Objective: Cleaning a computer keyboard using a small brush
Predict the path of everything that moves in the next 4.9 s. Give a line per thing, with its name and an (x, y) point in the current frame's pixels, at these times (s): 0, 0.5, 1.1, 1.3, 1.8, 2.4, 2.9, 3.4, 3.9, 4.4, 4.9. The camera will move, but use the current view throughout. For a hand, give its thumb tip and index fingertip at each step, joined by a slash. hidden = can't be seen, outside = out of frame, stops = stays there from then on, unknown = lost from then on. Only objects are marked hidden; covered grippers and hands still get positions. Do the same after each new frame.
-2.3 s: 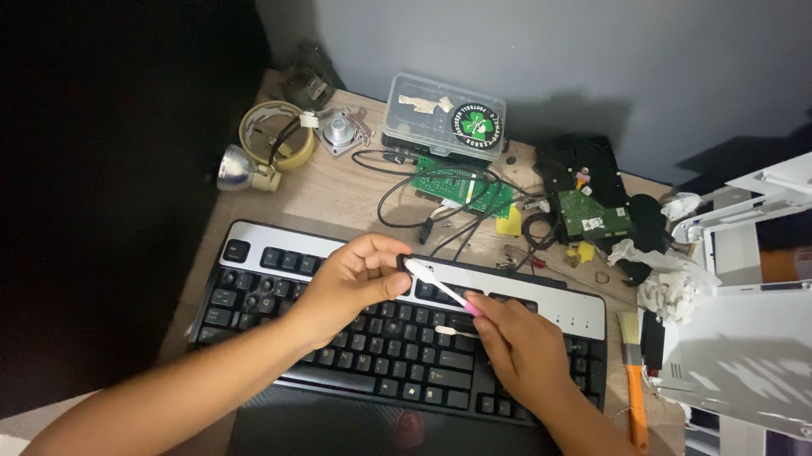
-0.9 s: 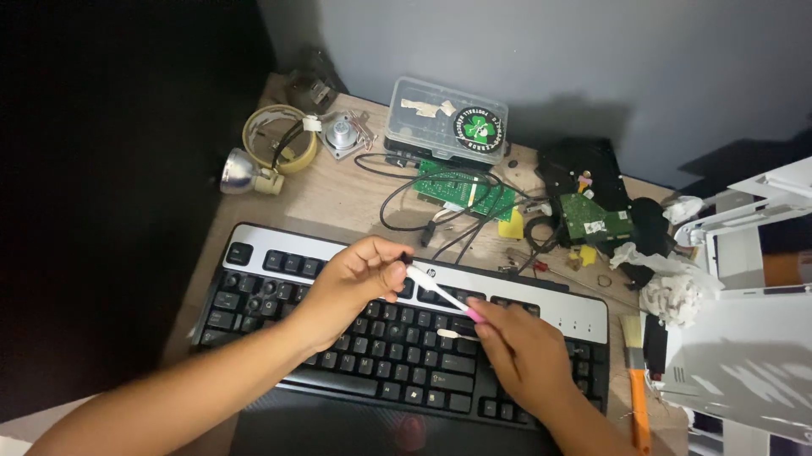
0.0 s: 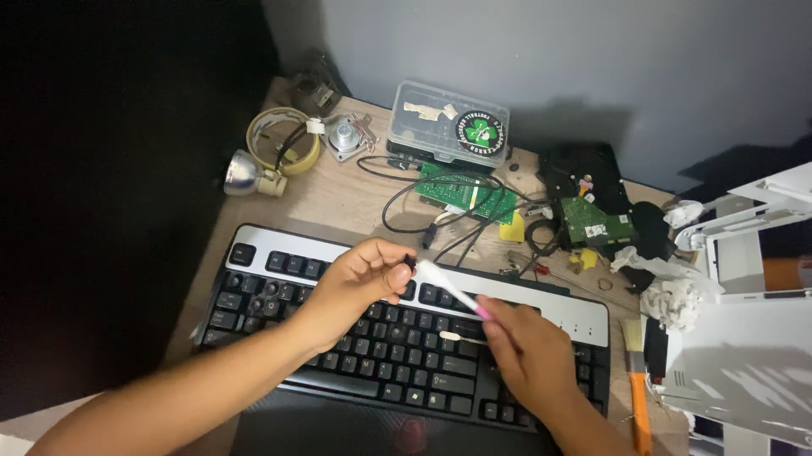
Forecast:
pink and white toothbrush: (481, 310) (481, 308) (484, 305) (487, 306) (476, 311) (478, 310) (470, 355) (459, 375) (473, 368) (464, 358) (464, 358)
right hand: (492, 327)/(481, 299) (491, 324)/(479, 295) (496, 321)/(482, 295) (494, 323)/(481, 296) (487, 327)/(476, 299) (489, 325)/(477, 299) (492, 377)/(470, 344) (494, 407)/(459, 370) (504, 392)/(471, 362) (498, 386)/(465, 347) (486, 382)/(463, 350)

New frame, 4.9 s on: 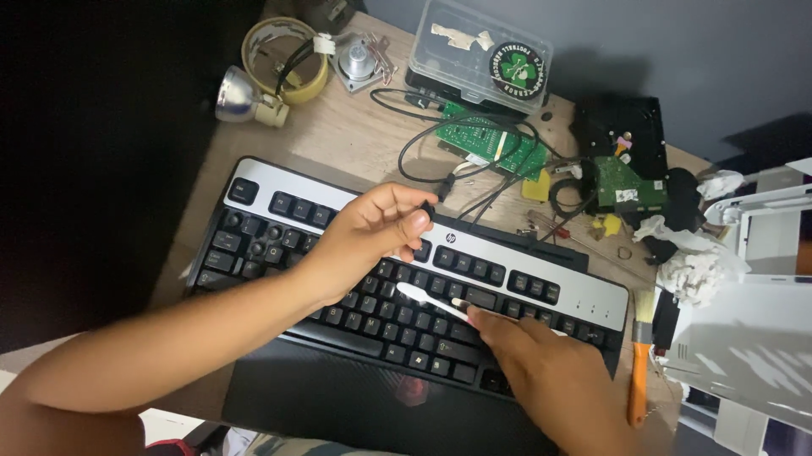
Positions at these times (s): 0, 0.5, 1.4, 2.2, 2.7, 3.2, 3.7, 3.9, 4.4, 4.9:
pink and white toothbrush: (475, 320) (472, 333) (472, 317) (457, 387) (485, 359) (457, 360) (457, 363) (472, 358) (471, 358) (489, 351)
right hand: (495, 346)/(475, 312) (492, 363)/(473, 323) (493, 342)/(469, 308) (501, 402)/(447, 405) (472, 395)/(463, 372) (461, 418)/(433, 374) (446, 413)/(448, 401) (486, 400)/(478, 403) (488, 387)/(476, 392) (514, 357)/(500, 389)

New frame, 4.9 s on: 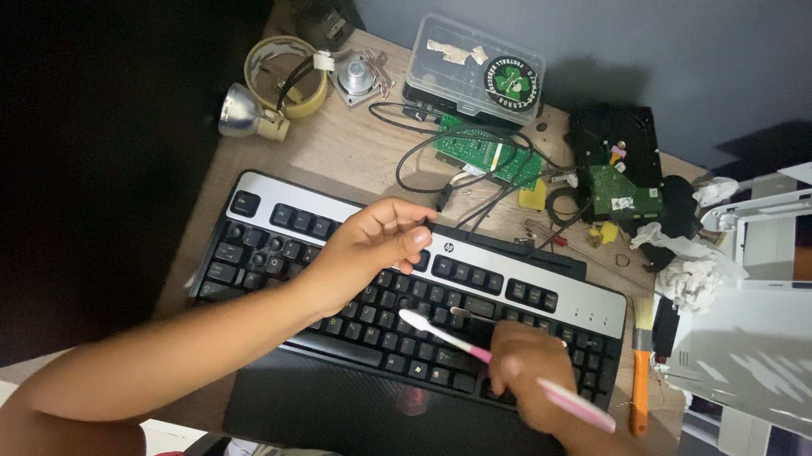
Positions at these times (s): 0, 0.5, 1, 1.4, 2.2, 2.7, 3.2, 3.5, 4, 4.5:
pink and white toothbrush: (488, 358) (488, 338) (499, 369) (489, 379) (490, 333) (474, 342) stops
right hand: (513, 363)/(501, 397) (509, 333)/(492, 367) (540, 388)/(481, 377) (567, 435)/(480, 403) (503, 356)/(481, 324) (501, 376)/(468, 336) (493, 373)/(465, 331) (508, 379)/(469, 330) (500, 381)/(470, 340) (496, 371)/(466, 332)

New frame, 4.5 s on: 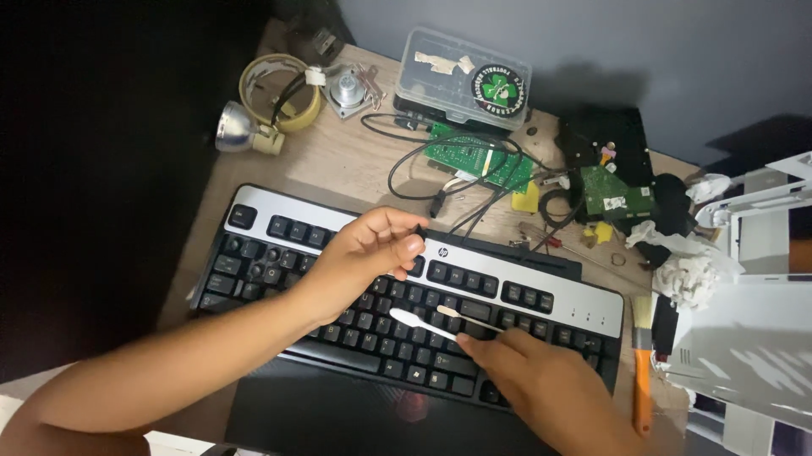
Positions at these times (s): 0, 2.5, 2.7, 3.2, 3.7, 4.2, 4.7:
pink and white toothbrush: (466, 342) (466, 332) (466, 332) (484, 335) (460, 344) (465, 352) (454, 345)

